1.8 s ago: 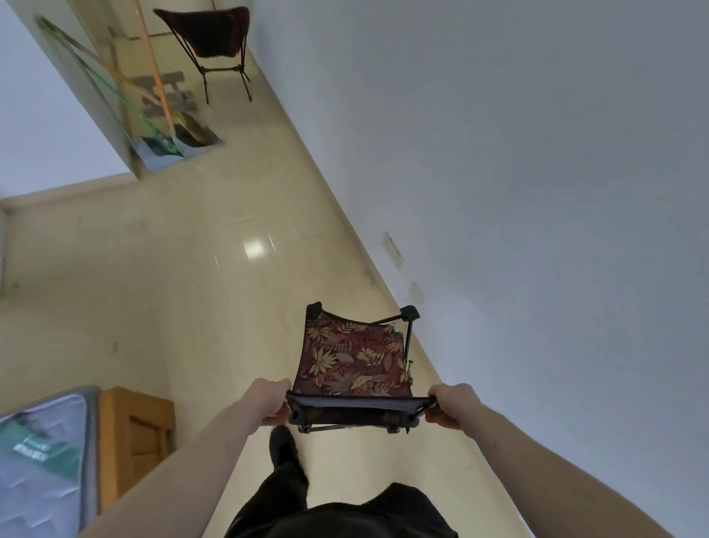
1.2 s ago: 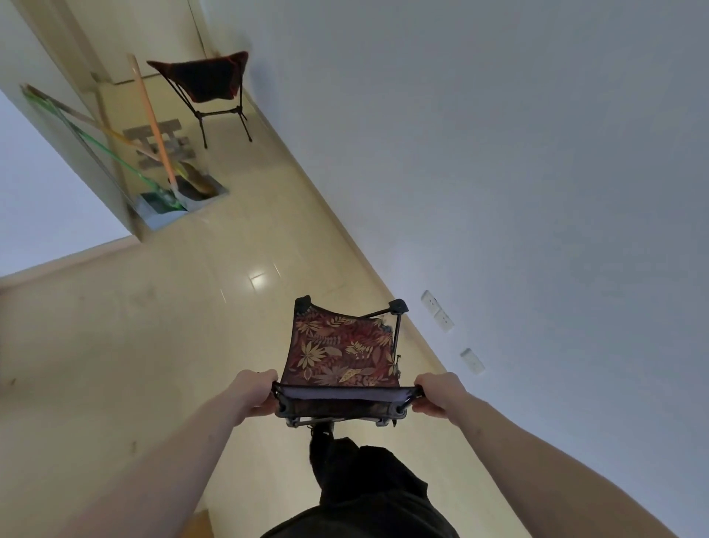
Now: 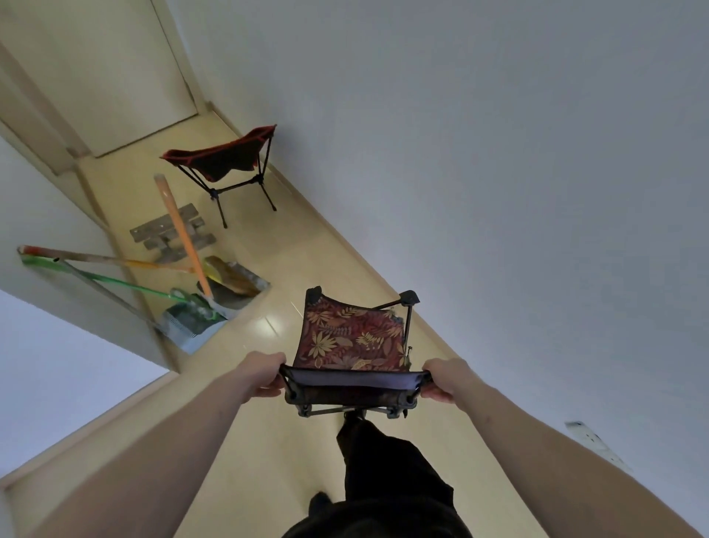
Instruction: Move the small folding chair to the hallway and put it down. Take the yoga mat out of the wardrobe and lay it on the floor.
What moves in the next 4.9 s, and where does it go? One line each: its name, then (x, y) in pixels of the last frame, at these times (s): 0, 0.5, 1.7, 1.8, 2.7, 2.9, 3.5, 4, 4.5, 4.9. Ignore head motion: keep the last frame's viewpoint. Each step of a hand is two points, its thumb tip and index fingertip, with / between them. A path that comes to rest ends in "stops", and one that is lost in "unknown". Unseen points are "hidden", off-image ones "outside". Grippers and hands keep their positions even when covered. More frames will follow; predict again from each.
small floral folding chair: (352, 351) (322, 220) (264, 156) (265, 157) (262, 158) (258, 139) (263, 137) hidden hidden hidden
left hand: (282, 361)/(284, 372) (264, 246)/(266, 252) (224, 186)/(224, 192) (226, 188)/(225, 195) (231, 182)/(229, 185) (244, 172)/(247, 175) (313, 179)/(325, 180) (399, 249)/(422, 256) (500, 432)/(532, 468) outside
right hand: (429, 374)/(431, 380) (377, 252)/(379, 253) (303, 187)/(301, 188) (303, 188)/(301, 189) (294, 191)/(303, 195) (287, 177)/(295, 178) (328, 212)/(348, 210) (383, 319)/(418, 327) (418, 514)/outside outside

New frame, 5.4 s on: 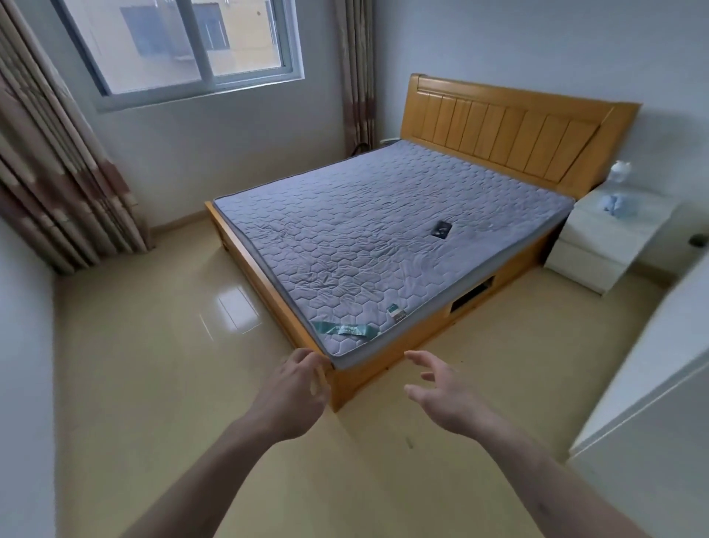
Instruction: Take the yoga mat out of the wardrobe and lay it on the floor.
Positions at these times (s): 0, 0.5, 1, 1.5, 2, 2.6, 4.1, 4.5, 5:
left hand: (329, 384)/(332, 359) (407, 271)/(410, 258) (448, 217)/(455, 209) (530, 179)/(538, 174) (590, 143)/(598, 136) (675, 116)/(694, 107) outside outside outside
right hand: (407, 386)/(404, 353) (465, 283)/(464, 264) (501, 231)/(512, 218) (576, 196)/(589, 186) (646, 152)/(661, 141) outside outside outside (696, 107)/(678, 111)

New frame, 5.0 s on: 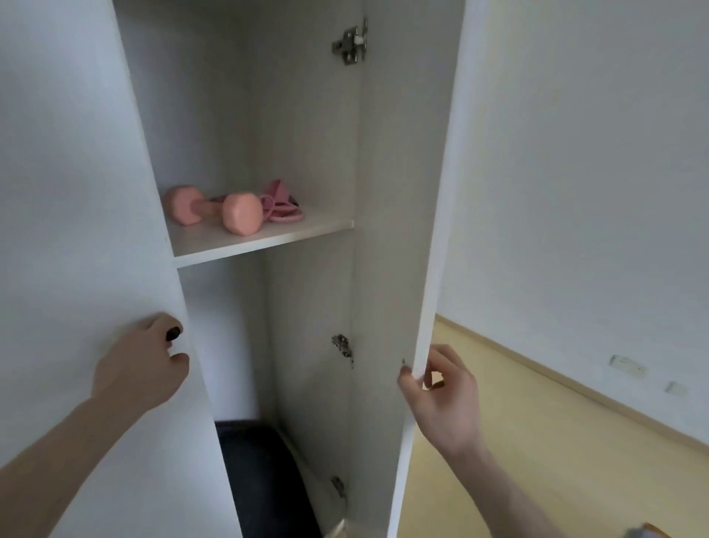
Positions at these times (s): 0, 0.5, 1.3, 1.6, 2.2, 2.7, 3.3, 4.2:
white wardrobe door with black knob: (399, 272) (442, 272) (362, 375) stops
white wardrobe door with black knob: (78, 277) (74, 283) outside (30, 376) outside outside outside outside
left hand: (171, 355)/(176, 333) (175, 353)/(178, 331) (198, 361)/(189, 348) (209, 402)/(196, 398) outside outside (200, 495)/(180, 505) (187, 461)/(175, 460)
right hand: (403, 372)/(421, 388) (430, 390)/(452, 358) (283, 395)/(270, 370) (267, 430)/(249, 406) (247, 510)/(221, 492) (229, 537)/(196, 524) (283, 452)/(267, 435) (280, 424)/(277, 413)

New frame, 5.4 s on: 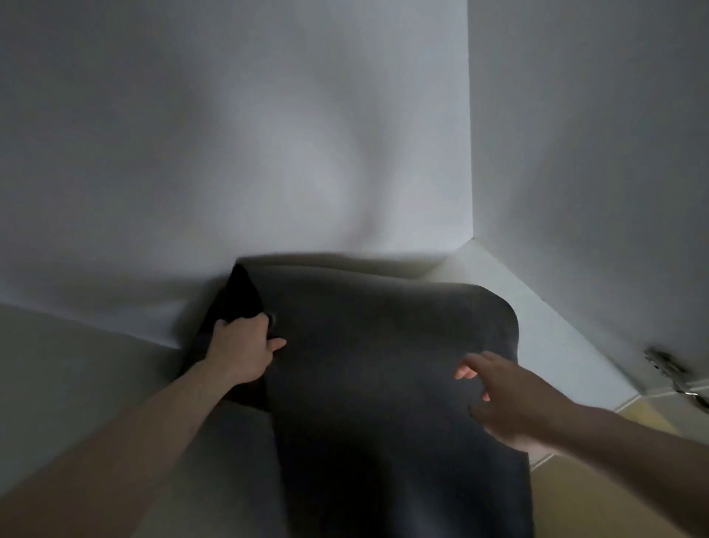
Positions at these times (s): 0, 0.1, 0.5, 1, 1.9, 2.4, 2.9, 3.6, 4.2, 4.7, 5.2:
black yoga mat: (382, 394) (366, 397) (358, 395) (375, 412) hidden hidden hidden hidden hidden hidden hidden
left hand: (284, 332)/(268, 332) (262, 339)/(244, 336) (261, 335)/(240, 336) (291, 323)/(276, 321) unknown
right hand: (472, 395)/(450, 370) (461, 397)/(440, 374) (477, 407)/(457, 384) (478, 417)/(459, 389) unknown

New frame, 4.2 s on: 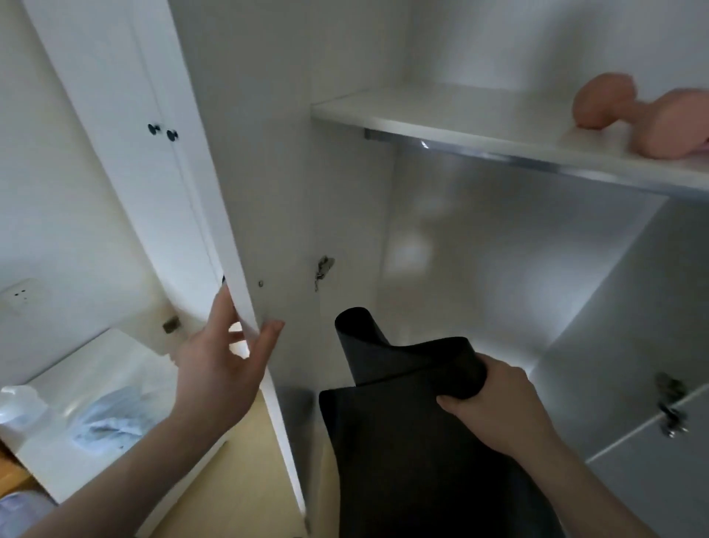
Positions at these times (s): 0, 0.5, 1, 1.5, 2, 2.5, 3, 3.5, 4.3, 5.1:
black yoga mat: (415, 449) (511, 472) (593, 534) outside outside outside outside outside outside hidden
white wardrobe door with black knob: (665, 466) (665, 466) (665, 466) (665, 466) outside outside outside outside (668, 214) hidden
white wardrobe door with black knob: (266, 211) (393, 186) (440, 167) (446, 198) (446, 198) (446, 198) (446, 198) (446, 198) (446, 198) hidden
left hand: (280, 324)/(259, 279) (447, 320)/(458, 254) (444, 310)/(482, 252) (522, 339)/(557, 307) unknown
right hand: (437, 398)/(450, 371) (534, 414)/(561, 402) (636, 489)/(675, 496) outside outside unknown

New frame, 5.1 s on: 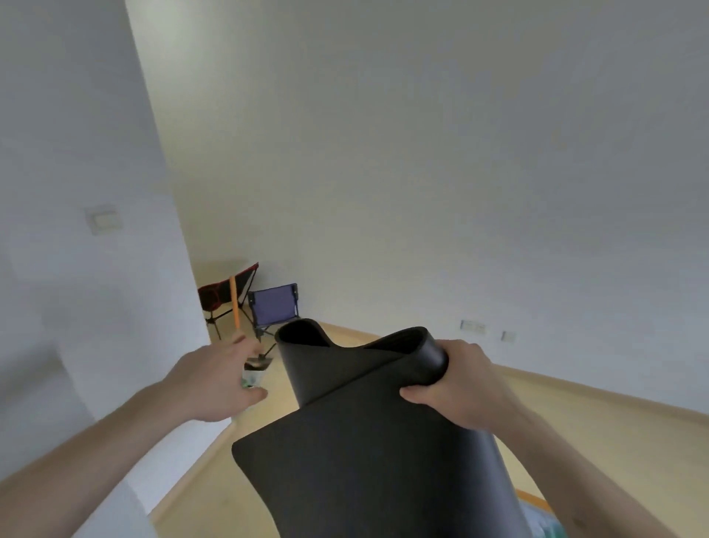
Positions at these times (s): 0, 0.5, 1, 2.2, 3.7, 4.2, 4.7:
black yoga mat: (382, 449) (455, 355) (493, 306) (549, 260) outside outside outside
left hand: (274, 386)/(269, 347) (401, 314)/(406, 285) (489, 285)/(498, 271) (574, 246)/(568, 241) outside outside outside
right hand: (405, 390)/(418, 376) (475, 327)/(486, 322) (520, 282)/(530, 278) (589, 280)/(611, 283) outside outside outside

